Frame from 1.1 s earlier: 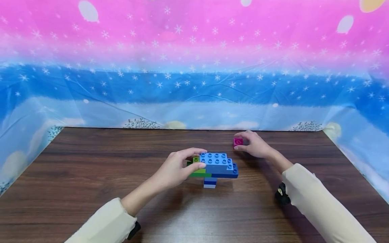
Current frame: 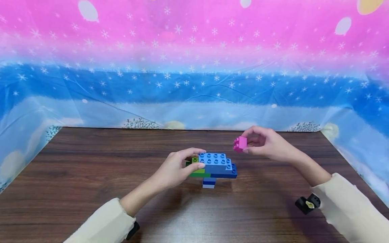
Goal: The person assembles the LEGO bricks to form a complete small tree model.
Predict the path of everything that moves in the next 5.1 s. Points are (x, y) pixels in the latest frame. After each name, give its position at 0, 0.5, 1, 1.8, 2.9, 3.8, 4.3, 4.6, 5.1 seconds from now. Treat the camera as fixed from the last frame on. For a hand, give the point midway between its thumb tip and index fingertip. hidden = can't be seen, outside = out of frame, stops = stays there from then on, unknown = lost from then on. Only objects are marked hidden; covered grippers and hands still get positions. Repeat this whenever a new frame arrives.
pink square LEGO brick: (240, 144) (221, 147) (212, 155) (213, 156) (213, 155) (214, 156) (214, 156) (214, 156) (211, 140)
blue and green LEGO tree model: (211, 170) (211, 171) (211, 171) (211, 171) (211, 171) (211, 171) (212, 171) (211, 171) (209, 159)
left hand: (201, 157) (201, 157) (201, 157) (201, 157) (202, 156) (207, 152) (206, 152) (202, 157) (189, 154)
right hand: (236, 145) (219, 145) (213, 155) (213, 152) (212, 154) (213, 155) (214, 154) (219, 161) (221, 157)

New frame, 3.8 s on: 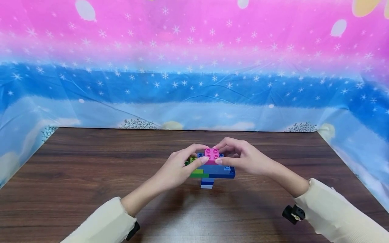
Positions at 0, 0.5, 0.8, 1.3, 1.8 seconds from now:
pink square LEGO brick: (211, 156) (212, 155) (212, 156) (209, 140) (205, 135)
blue and green LEGO tree model: (209, 171) (210, 171) (209, 171) (207, 159) (206, 154)
left hand: (205, 152) (204, 152) (200, 157) (187, 154) (186, 152)
right hand: (211, 155) (212, 154) (216, 161) (219, 157) (217, 153)

